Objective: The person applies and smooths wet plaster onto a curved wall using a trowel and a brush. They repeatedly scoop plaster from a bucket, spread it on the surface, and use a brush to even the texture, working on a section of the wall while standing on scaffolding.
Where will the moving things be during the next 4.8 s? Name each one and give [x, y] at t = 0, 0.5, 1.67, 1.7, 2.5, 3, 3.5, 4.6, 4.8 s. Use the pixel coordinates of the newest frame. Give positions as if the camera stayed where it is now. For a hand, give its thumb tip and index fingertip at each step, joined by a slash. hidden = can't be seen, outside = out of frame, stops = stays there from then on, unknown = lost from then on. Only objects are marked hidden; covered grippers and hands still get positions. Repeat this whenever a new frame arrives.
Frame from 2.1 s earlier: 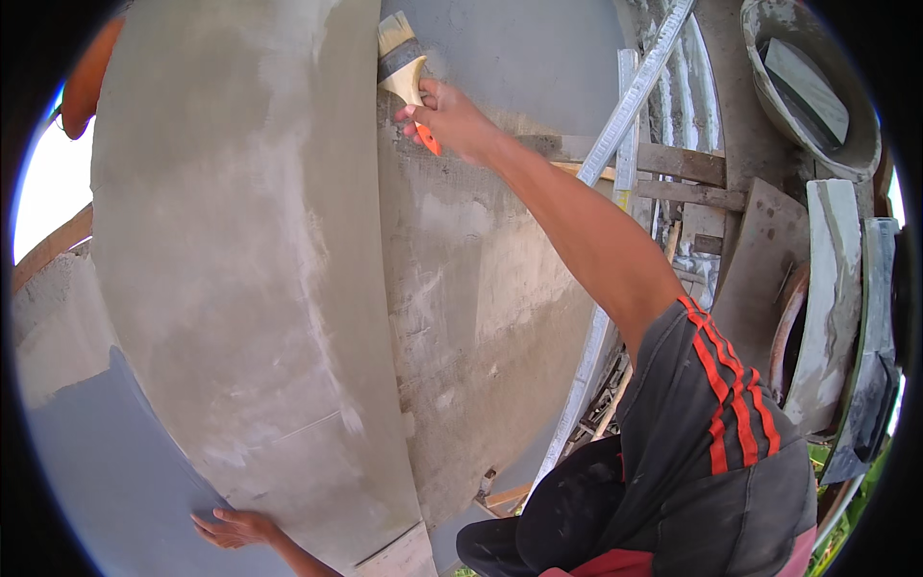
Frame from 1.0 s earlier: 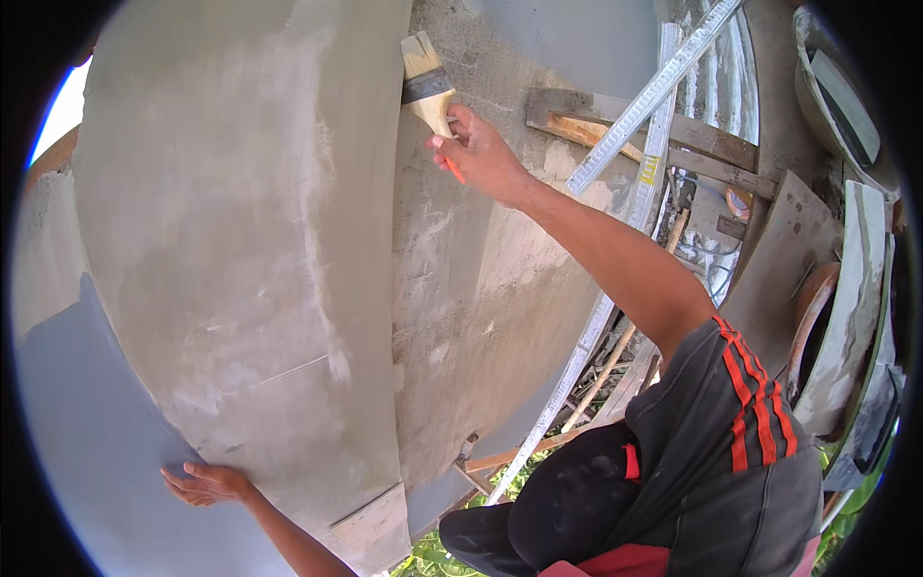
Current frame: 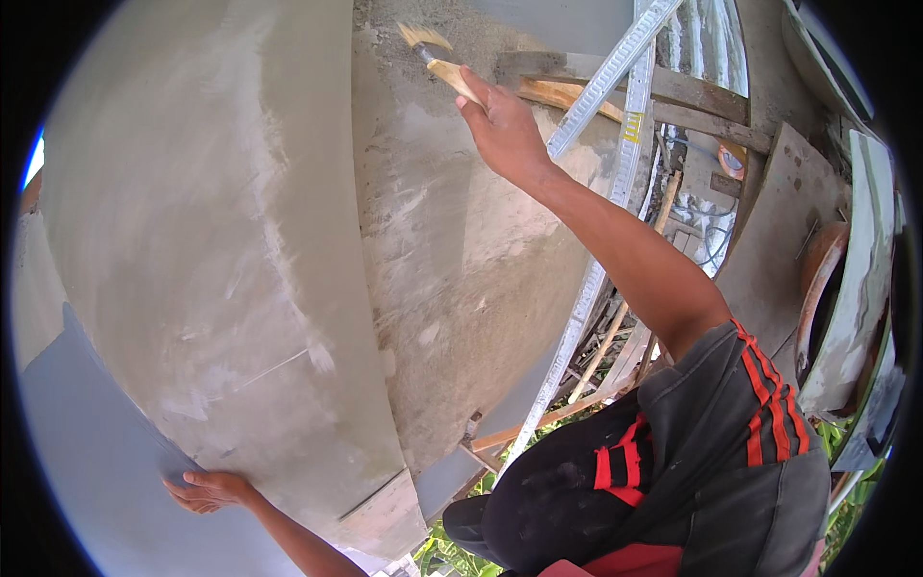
wide wooden paintbrush with orange handle tip: [443, 68] [416, 269] hidden hidden hidden hidden outside [434, 73] [406, 53]
right hand: [464, 96]/[467, 65] [456, 272]/[439, 261] unknown

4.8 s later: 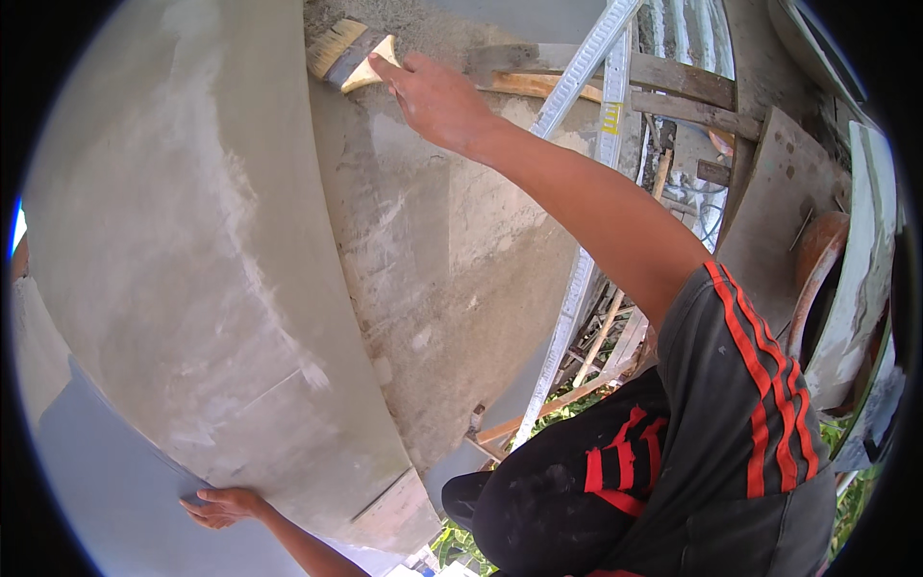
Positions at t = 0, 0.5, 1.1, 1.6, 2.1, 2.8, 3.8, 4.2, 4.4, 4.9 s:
wide wooden paintbrush with orange handle tip: [366, 66] [384, 144] [386, 126] [357, 82] [411, 258] [367, 94] [418, 308] [384, 169] [367, 84] [413, 88]
right hand: [407, 95]/[376, 62] [425, 174]/[391, 145] [427, 153]/[387, 124] [387, 108]/[361, 77] [449, 281]/[411, 255] [415, 109]/[379, 87] [446, 324]/[417, 304] [407, 48]/[401, 44] [398, 102]/[385, 77] [434, 128]/[431, 99]

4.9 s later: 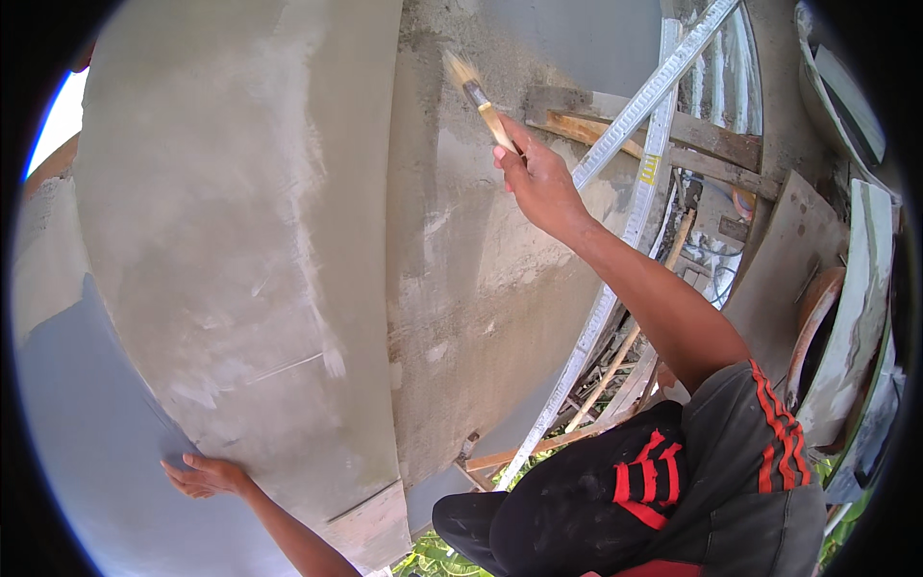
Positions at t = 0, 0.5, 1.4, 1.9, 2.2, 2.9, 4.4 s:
wide wooden paintbrush with orange handle tip: [486, 110] [433, 36] [533, 80] [433, 225] [433, 360] [425, 339] [441, 450]
left hand: [184, 456]/[162, 462] [187, 458]/[163, 463] [530, 550]/[537, 527] [505, 548]/[505, 527] [505, 554]/[503, 534] [502, 560]/[505, 540] outside/[482, 561]
right hand: [500, 150]/[499, 124] [455, 71]/[455, 36] [544, 112]/[540, 105] [436, 249]/[434, 235] [442, 373]/[441, 359] [428, 362]/[435, 351] [457, 453]/[445, 449]

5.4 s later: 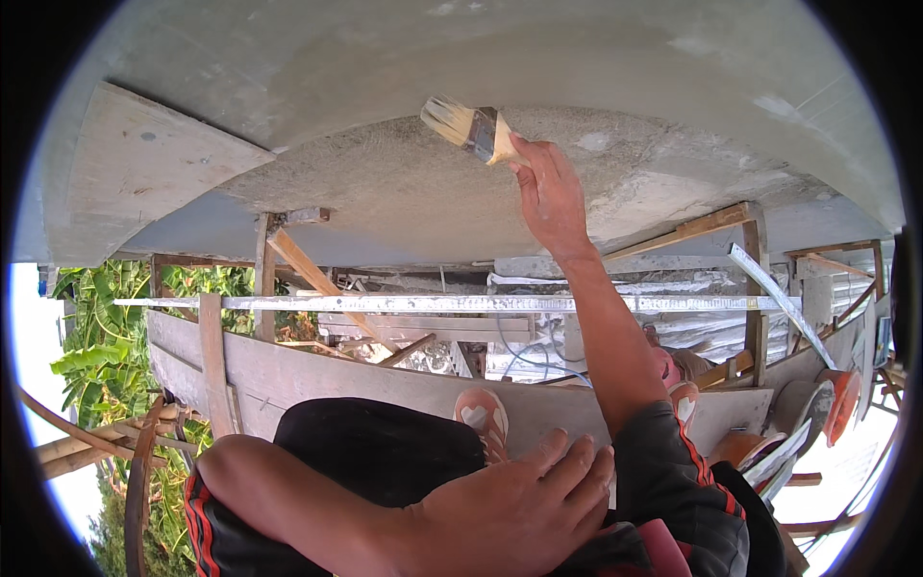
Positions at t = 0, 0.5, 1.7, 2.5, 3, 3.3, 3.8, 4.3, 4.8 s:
wide wooden paintbrush with orange handle tip: [495, 140] [775, 204] [306, 201] [822, 203] [863, 228] [864, 262] [832, 228] [835, 202] [871, 229]
left hand: [565, 537]/[589, 496] [614, 496]/[653, 457] [513, 559]/[550, 512] [603, 499]/[640, 448] [655, 455]/[677, 406] [678, 434]/[691, 383] [626, 414]/[639, 357] [641, 426]/[654, 364] [659, 450]/[671, 387]
right hand: [515, 165]/[514, 138] [771, 220]/[777, 207] [312, 245]/[326, 197] [827, 234]/[821, 211] [857, 243]/[855, 236] [867, 285]/[864, 274] [835, 259]/[836, 242] [815, 218]/[818, 210] [852, 231]/[856, 229]

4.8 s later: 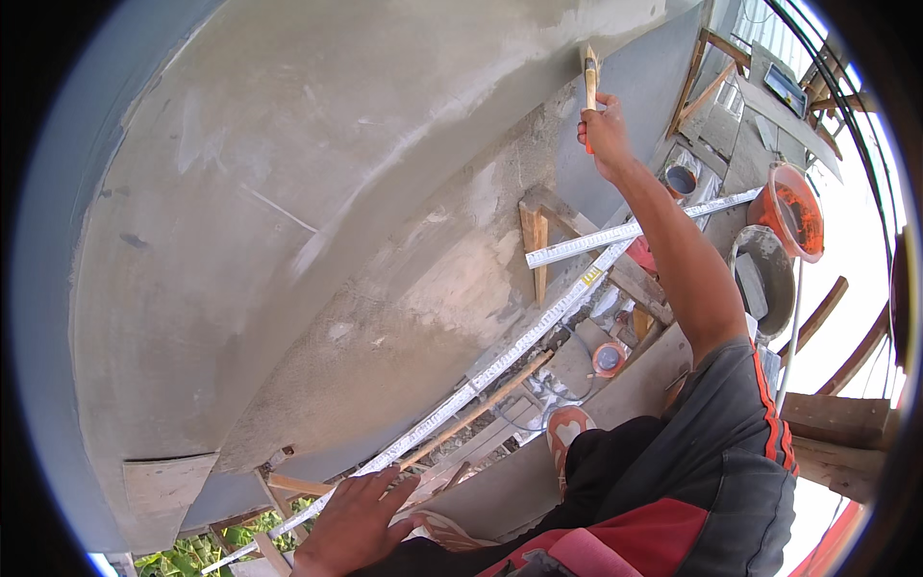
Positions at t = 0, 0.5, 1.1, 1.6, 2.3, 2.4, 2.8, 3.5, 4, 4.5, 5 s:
wide wooden paintbrush with orange handle tip: [591, 81] [377, 352] [579, 103] [497, 164] [317, 357] [297, 379] [275, 466] [393, 418] [424, 439] [730, 196] [785, 275]
left hand: [421, 525]/[414, 481] [419, 527]/[414, 484] [406, 502]/[397, 462] [396, 521]/[385, 477] outside/[342, 551] outside/[338, 557] outside/[324, 572] outside [362, 556]/[370, 516] [354, 473]/[358, 435] [313, 468]/[310, 454]
right hand: [573, 118]/[584, 103] [417, 358]/[405, 330] [562, 115]/[567, 109] [479, 186]/[486, 171] [298, 393]/[302, 371] [283, 417]/[286, 396] [282, 476]/[276, 466] [407, 434]/[402, 422] [453, 443]/[441, 434] [753, 232]/[753, 210] [795, 287]/[794, 272]

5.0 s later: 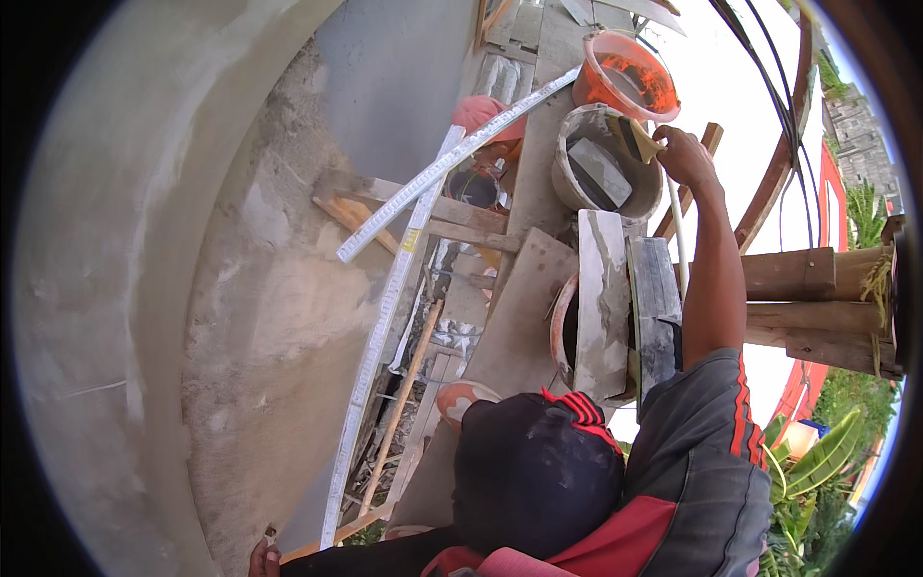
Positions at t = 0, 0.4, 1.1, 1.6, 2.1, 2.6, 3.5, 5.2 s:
wide wooden paintbrush with orange handle tip: [648, 144] [609, 158] [609, 158] [609, 158] [609, 158] [609, 158] [609, 158] hidden
left hand: [274, 554]/[267, 539] [271, 547]/[266, 535] [294, 540]/[273, 530] [287, 546]/[276, 537] outside outside outside [110, 498]/[69, 472]
right hand: [665, 153]/[658, 137] [628, 123]/[626, 109] [382, 142]/[388, 122] [316, 74]/[290, 96] [286, 107]/[256, 120] [248, 174]/[221, 184] [262, 156]/[241, 166] [409, 373]/[411, 357]

